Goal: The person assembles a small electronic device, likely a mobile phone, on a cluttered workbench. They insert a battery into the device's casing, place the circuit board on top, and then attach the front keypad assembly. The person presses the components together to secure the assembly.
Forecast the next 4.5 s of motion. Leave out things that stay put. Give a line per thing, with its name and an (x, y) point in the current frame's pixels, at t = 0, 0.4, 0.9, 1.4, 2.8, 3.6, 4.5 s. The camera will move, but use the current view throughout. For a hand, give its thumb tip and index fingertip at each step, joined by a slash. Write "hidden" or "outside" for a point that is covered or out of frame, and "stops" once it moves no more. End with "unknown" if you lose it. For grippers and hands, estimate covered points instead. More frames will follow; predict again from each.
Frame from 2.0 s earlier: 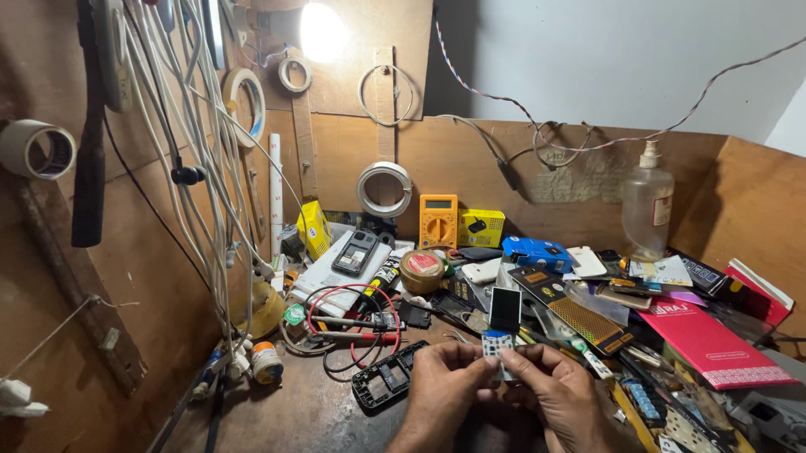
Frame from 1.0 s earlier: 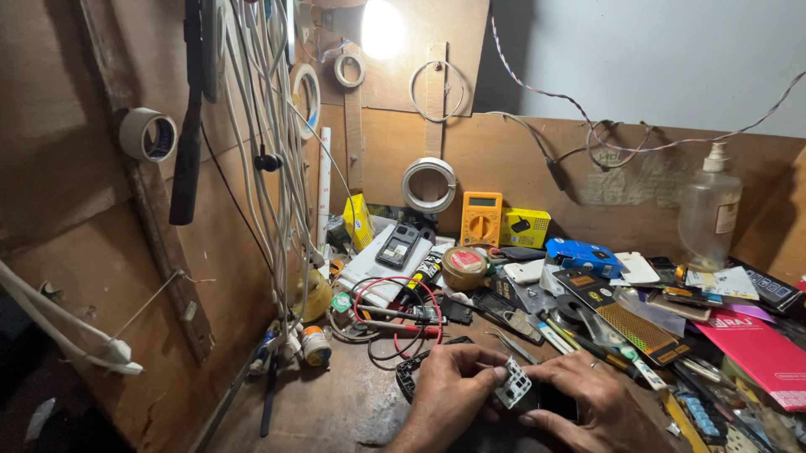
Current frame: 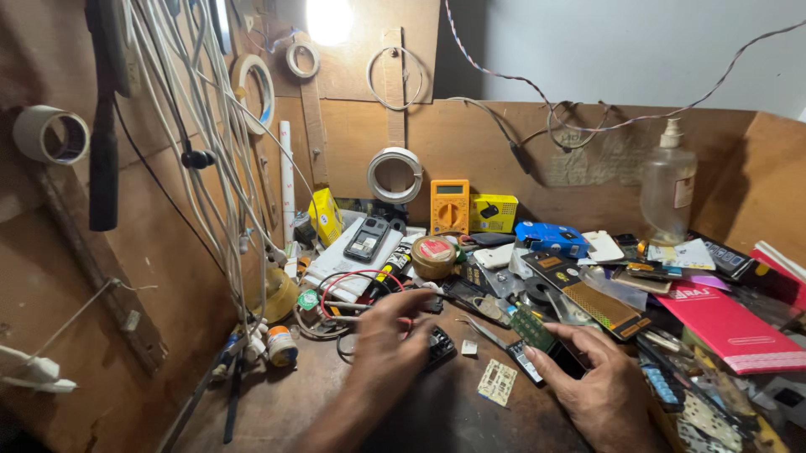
green phone circuit board with screen: (544, 341) (540, 345) (543, 344) (554, 325) (432, 343) (431, 345) (439, 347)
black phone casing: (431, 349) (418, 358) (409, 341) (440, 345) (431, 349) (432, 352) (440, 358)
left hand: (432, 319)/(429, 294) (403, 390)/(387, 336) (400, 363)/(380, 316) (413, 353)/(407, 318) (411, 365)/(406, 321) (412, 344)/(410, 333) (413, 348)/(407, 330)
right hand: (527, 351)/(550, 331) (523, 360)/(541, 334) (526, 357)/(545, 335) (554, 344)/(553, 324) (428, 367)/(424, 333) (424, 369)/(420, 330) (449, 368)/(446, 330)

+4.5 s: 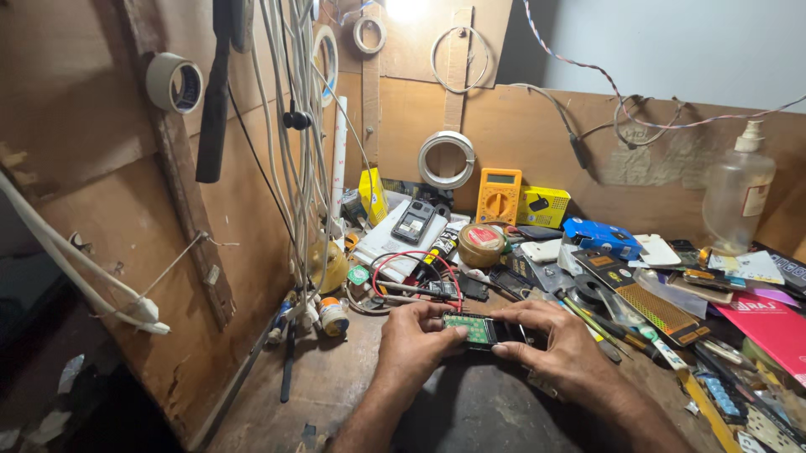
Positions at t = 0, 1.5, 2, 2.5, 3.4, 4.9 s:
green phone circuit board with screen: (489, 332) (465, 327) (469, 328) (459, 324) (479, 333) (502, 292)
black phone casing: (487, 344) (468, 345) (469, 347) (465, 345) (484, 346) (505, 309)
left hand: (463, 331)/(455, 313) (460, 335)/(456, 317) (461, 334)/(456, 317) (460, 336)/(456, 318) (462, 332)/(459, 317) (502, 301)/(503, 287)
right hand: (499, 354)/(496, 317) (470, 322)/(456, 310) (470, 312)/(473, 306) (459, 312)/(469, 313) (461, 307)/(467, 317) (519, 297)/(516, 279)

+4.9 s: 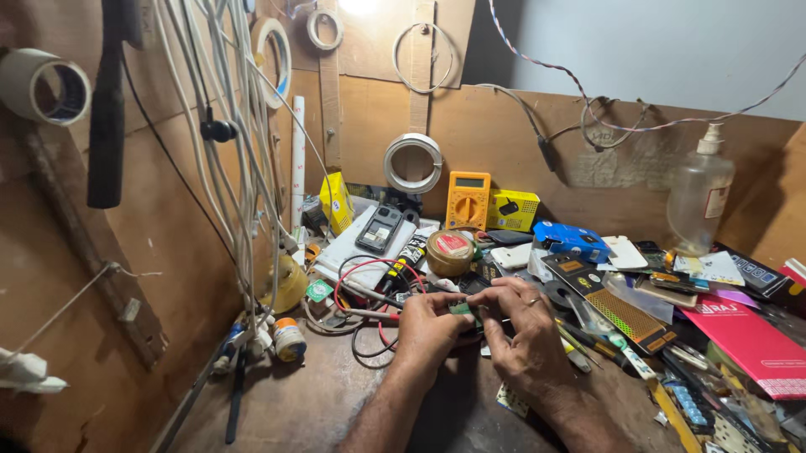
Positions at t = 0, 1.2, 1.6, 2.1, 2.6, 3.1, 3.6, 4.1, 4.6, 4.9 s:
green phone circuit board with screen: (469, 311) (477, 323) (467, 322) (462, 323) (472, 316) (466, 312) (467, 317) (489, 318) (487, 317) (485, 305)
black phone casing: (472, 330) (477, 341) (470, 342) (472, 337) (475, 333) (473, 331) (476, 337) (491, 331) (486, 330) (487, 315)
right hand: (486, 317)/(482, 299) (500, 340)/(480, 312) (493, 342)/(475, 314) (485, 351)/(466, 320) (472, 301)/(476, 294) (466, 306)/(471, 299) (467, 311)/(470, 304) (504, 295)/(509, 286) (489, 288)/(502, 283) (526, 292)/(530, 284)

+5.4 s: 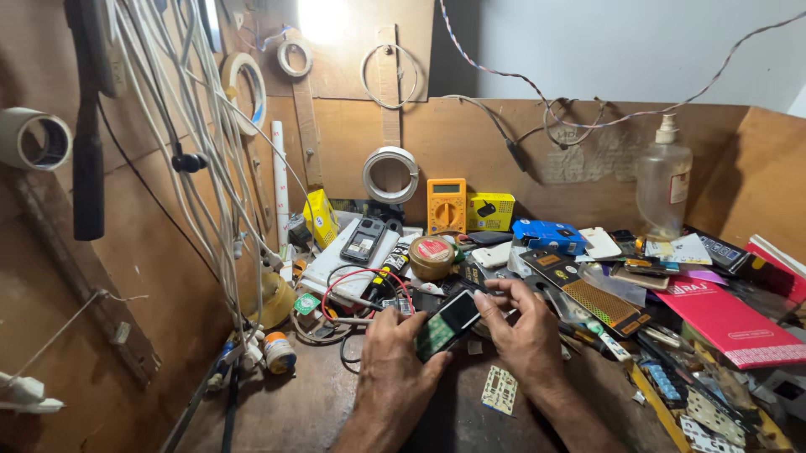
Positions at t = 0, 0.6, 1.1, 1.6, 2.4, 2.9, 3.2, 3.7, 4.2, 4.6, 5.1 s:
green phone circuit board with screen: (447, 323) (438, 333) (410, 336) (431, 351) (433, 345) (421, 353) (431, 349) stops
black phone casing: (451, 331) (442, 342) (414, 342) (438, 358) (437, 354) stops
left hand: (447, 359)/(425, 312) (441, 362)/(420, 327) (413, 362)/(387, 323) (432, 377)/(413, 341) (436, 371)/(417, 339) (434, 374)/(394, 312) (434, 378)/(412, 331) (431, 373)/(411, 331) (433, 372)/(404, 324) (431, 376)/(408, 332) (432, 372)/(403, 324)
right hand: (479, 299)/(489, 288) (447, 334)/(467, 307) (455, 349)/(466, 316) (488, 312)/(497, 308) (438, 351)/(472, 332) (487, 291)/(478, 299) (473, 326)/(477, 319) (459, 334)/(463, 318) (455, 328)/(468, 323) stops

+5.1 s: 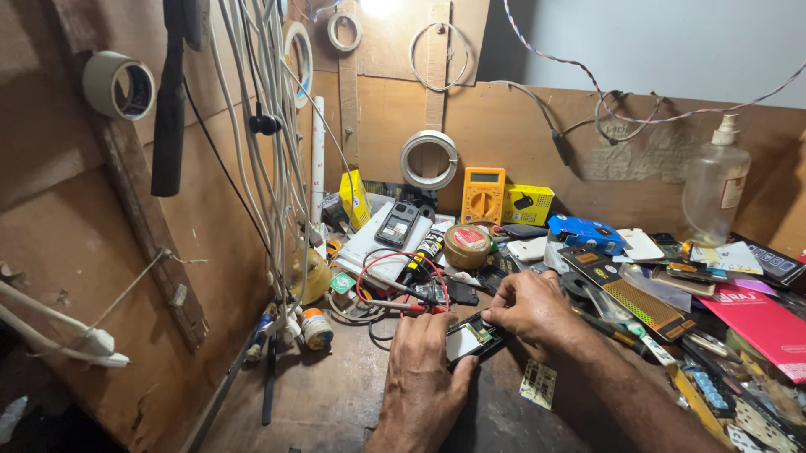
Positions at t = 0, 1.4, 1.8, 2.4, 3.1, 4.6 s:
right hand: (485, 318)/(502, 315) (501, 296)/(511, 295) (504, 319)/(517, 322) (501, 320)/(510, 324) (501, 319)/(513, 327) (492, 347)/(480, 324)

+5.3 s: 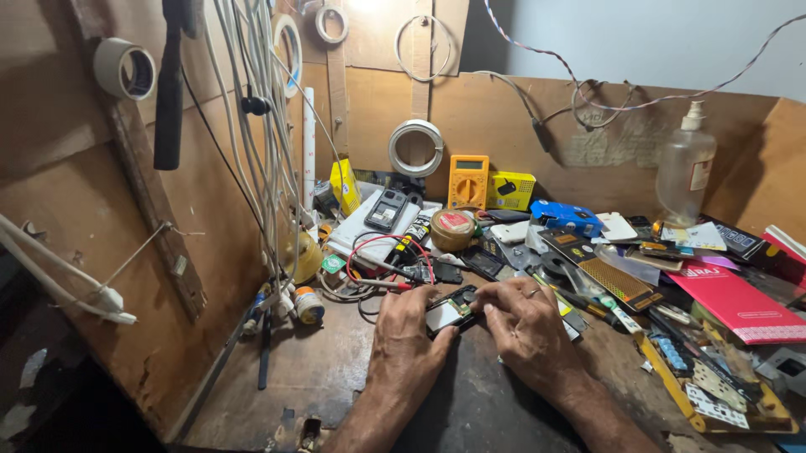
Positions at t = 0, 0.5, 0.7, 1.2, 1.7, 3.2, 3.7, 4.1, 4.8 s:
green phone circuit board with screen: (450, 312) (452, 311) (452, 311) (458, 312) (466, 302) (482, 319) (478, 320) (484, 326) (486, 320)
black phone casing: (455, 313) (458, 313) (458, 313) (464, 314) (477, 310) (486, 326) stops
white keypad membrane sheet: (516, 349) (516, 349) (516, 349) (516, 349) (516, 349) (516, 349) (521, 349) (529, 334) (484, 285)
left hand: (452, 332)/(429, 288) (453, 334)/(433, 290) (452, 333)/(434, 290) (449, 327)/(430, 286) (464, 310)/(453, 263) (477, 316)/(463, 300) (443, 340)/(499, 303) (440, 334)/(494, 303) (480, 279)/(467, 266)
right hand: (489, 308)/(481, 302) (487, 315)/(479, 301) (487, 316)/(479, 304) (488, 317)/(480, 303) (529, 288)/(525, 268) (564, 272)/(557, 271) (519, 347)/(533, 329) (527, 329)/(526, 313) (502, 301)/(500, 273)

